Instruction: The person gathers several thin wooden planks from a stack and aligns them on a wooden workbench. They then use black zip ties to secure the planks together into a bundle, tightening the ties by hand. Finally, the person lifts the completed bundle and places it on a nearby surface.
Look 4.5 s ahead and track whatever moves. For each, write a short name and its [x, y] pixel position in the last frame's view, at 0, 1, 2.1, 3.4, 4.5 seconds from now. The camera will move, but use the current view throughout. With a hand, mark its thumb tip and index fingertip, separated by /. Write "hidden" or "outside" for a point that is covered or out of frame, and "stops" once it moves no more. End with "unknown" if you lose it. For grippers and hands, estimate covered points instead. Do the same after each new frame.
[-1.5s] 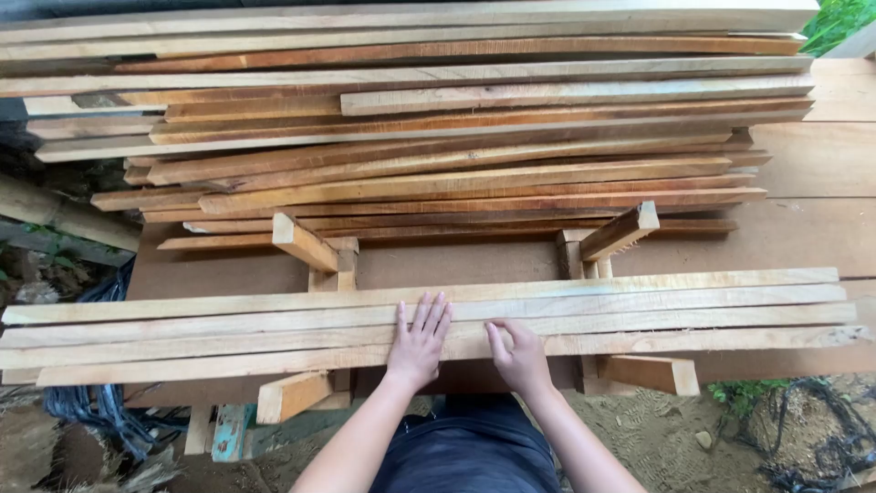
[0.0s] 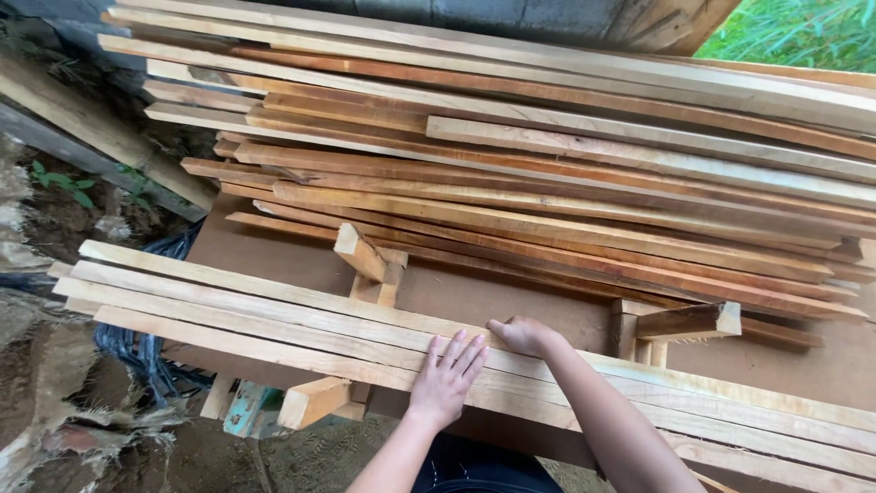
bundle of pale wooden planks: [472, 367] [435, 364] [433, 353] [481, 376] [463, 368]
left hand: [462, 387]/[485, 347] [258, 345]/[270, 370] [253, 343]/[228, 362] [623, 369]/[592, 365] [412, 388]/[419, 416]
right hand: [489, 323]/[502, 335] [272, 316]/[309, 298] [309, 325]/[325, 293] [612, 407]/[567, 393] [623, 418]/[594, 409]

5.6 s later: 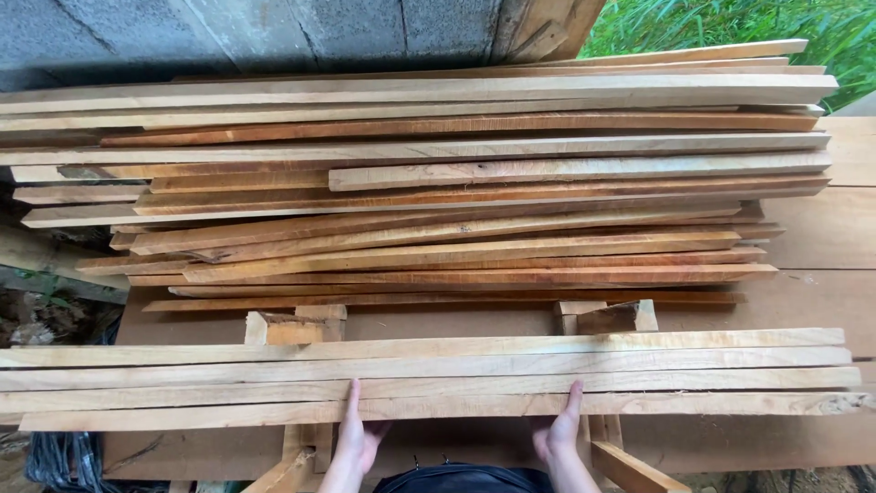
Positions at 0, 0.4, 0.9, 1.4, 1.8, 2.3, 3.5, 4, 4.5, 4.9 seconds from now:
bundle of pale wooden planks: [431, 379] [427, 371] [428, 374] [413, 362] stops
black plastic tie strap: hidden hidden hidden hidden hidden hidden [93, 443] [95, 441] [204, 382] [286, 375]
left hand: [352, 381]/[360, 385] [375, 399]/[371, 405] [420, 431]/[405, 366] [427, 429]/[404, 367] [395, 478]/[396, 468] [229, 488]/[211, 476] [60, 462]/[65, 454] [97, 454]/[93, 445] [104, 449]/[96, 439] [156, 431]/[165, 427]
right hand: [581, 383]/[559, 377] [571, 386]/[558, 390] [470, 418]/[500, 359] [467, 421]/[503, 363] [482, 403]/[493, 368] [267, 421]/[268, 398] [107, 434]/[130, 429] [98, 462]/[98, 447] [152, 346]/[173, 346] [231, 327]/[242, 323]

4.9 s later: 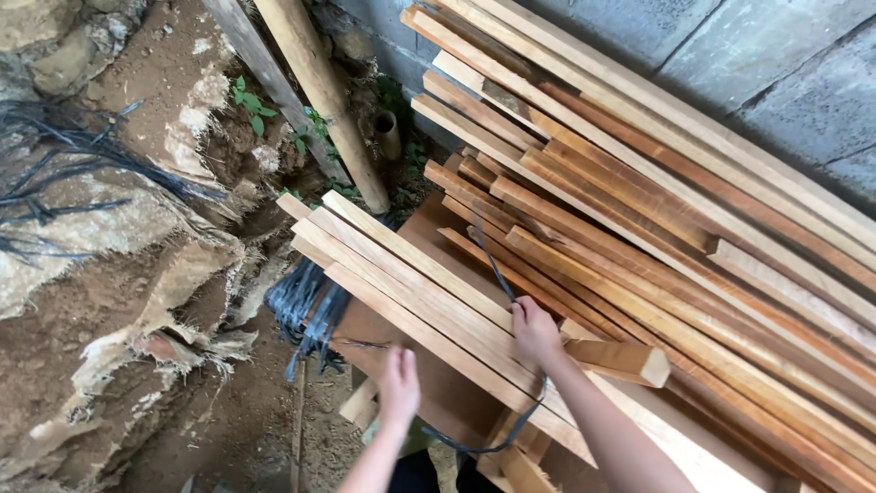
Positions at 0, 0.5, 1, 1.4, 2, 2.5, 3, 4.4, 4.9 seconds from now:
black plastic tie strap: [542, 383] [537, 378] [547, 384] [524, 374] [532, 382] [507, 385] [548, 327] [529, 312] [523, 319]
left hand: [410, 351]/[400, 344] [434, 351]/[448, 345] [429, 357]/[463, 351] [442, 366]/[456, 362] [464, 412]/[466, 396] [465, 428]/[471, 412] [494, 397]/[452, 369] [537, 304]/[536, 312] [524, 313]/[520, 312]
right hand: [514, 306]/[515, 305] [506, 308]/[495, 311] [484, 297]/[484, 318] [497, 311]/[519, 323] [539, 334]/[527, 327] [526, 341]/[522, 337] [539, 314]/[527, 317] [532, 312]/[520, 316] [537, 318]/[536, 314]

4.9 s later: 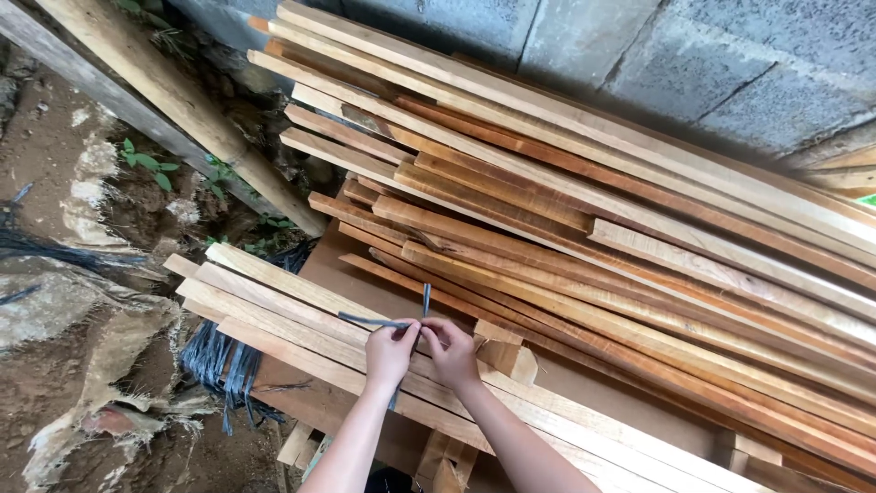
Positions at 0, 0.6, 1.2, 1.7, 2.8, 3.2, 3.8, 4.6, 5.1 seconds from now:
black plastic tie strap: [415, 333] [414, 336] [421, 332] [424, 325] [416, 352] [419, 350] [435, 330] [430, 331] [425, 339]
left hand: [415, 326]/[415, 324] [414, 331]/[417, 330] [412, 323]/[424, 327] [422, 333]/[431, 340] [414, 362]/[393, 339] [413, 377]/[407, 349] [389, 392]/[400, 383] [436, 324]/[430, 320] [417, 322]/[417, 330]
right hand: [426, 329]/[426, 325] [427, 338]/[423, 337] [430, 333]/[424, 325] [437, 317]/[432, 324] [427, 320]/[427, 330] [428, 348]/[422, 335] [447, 305]/[439, 310] [425, 335]/[418, 334] [434, 324]/[431, 332]

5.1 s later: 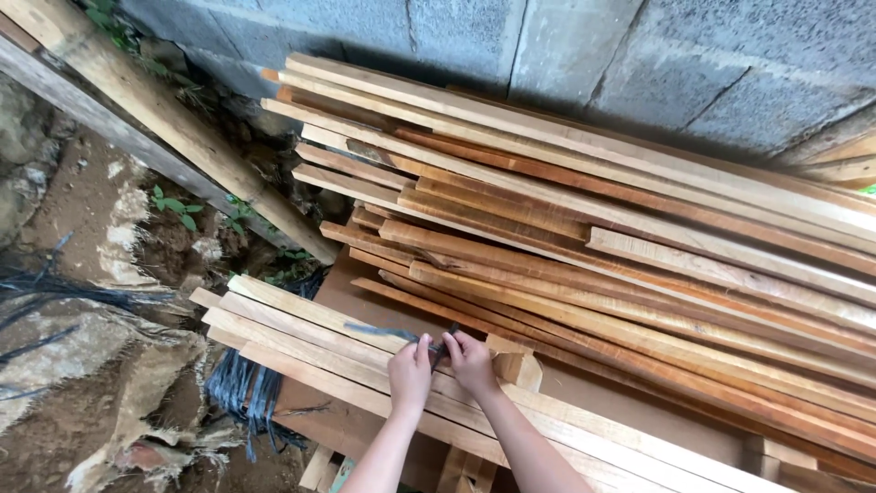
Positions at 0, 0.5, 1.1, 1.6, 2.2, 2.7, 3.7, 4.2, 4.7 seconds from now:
black plastic tie strap: [437, 351] [427, 357] [427, 358] [427, 360] [438, 339] [442, 359] [440, 367] [435, 352] [435, 320]
left hand: [428, 334]/[429, 343] [432, 349]/[432, 354] [430, 350]/[429, 355] [429, 345]/[435, 353] [435, 350]/[441, 360] [432, 370]/[434, 375] [444, 379]/[441, 377] [431, 368]/[434, 371] [432, 313]/[441, 334]
right hand: [444, 336]/[442, 344] [439, 350]/[440, 342] [445, 365]/[438, 358] [439, 355]/[431, 341] [454, 321]/[447, 330] [444, 326]/[438, 332] stops

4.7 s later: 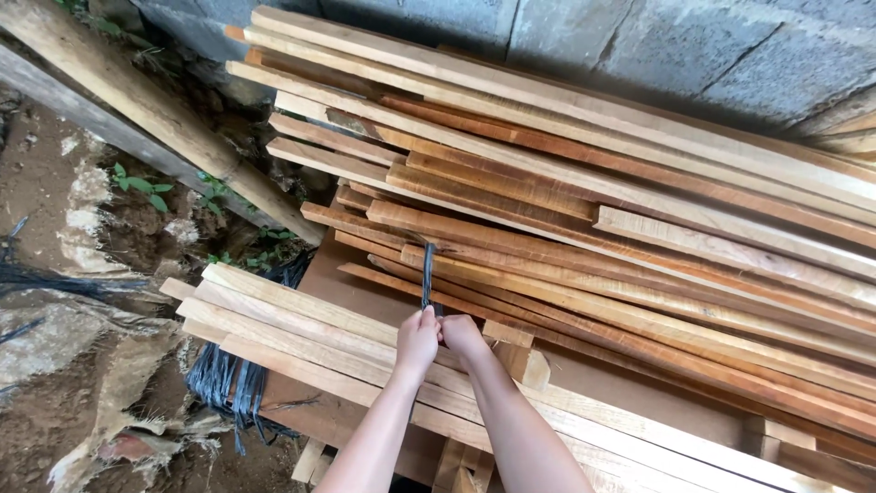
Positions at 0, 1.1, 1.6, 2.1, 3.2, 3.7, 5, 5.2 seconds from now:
black plastic tie strap: [431, 312] [439, 361] [438, 364] [432, 323] [435, 359] [435, 362] [425, 354] [426, 356]
left hand: [429, 306]/[438, 328] [441, 374]/[440, 374] [438, 375]/[440, 374] [426, 309]/[428, 333] [437, 374]/[438, 379] [439, 378]/[440, 379] [417, 356]/[427, 373] [398, 332]/[419, 340]
right hand: [439, 320]/[434, 332] [437, 313]/[431, 326] [434, 338]/[440, 343] [436, 321]/[431, 332] [436, 325]/[431, 336] [434, 325]/[438, 343] [435, 317]/[433, 330] [438, 311]/[430, 317]

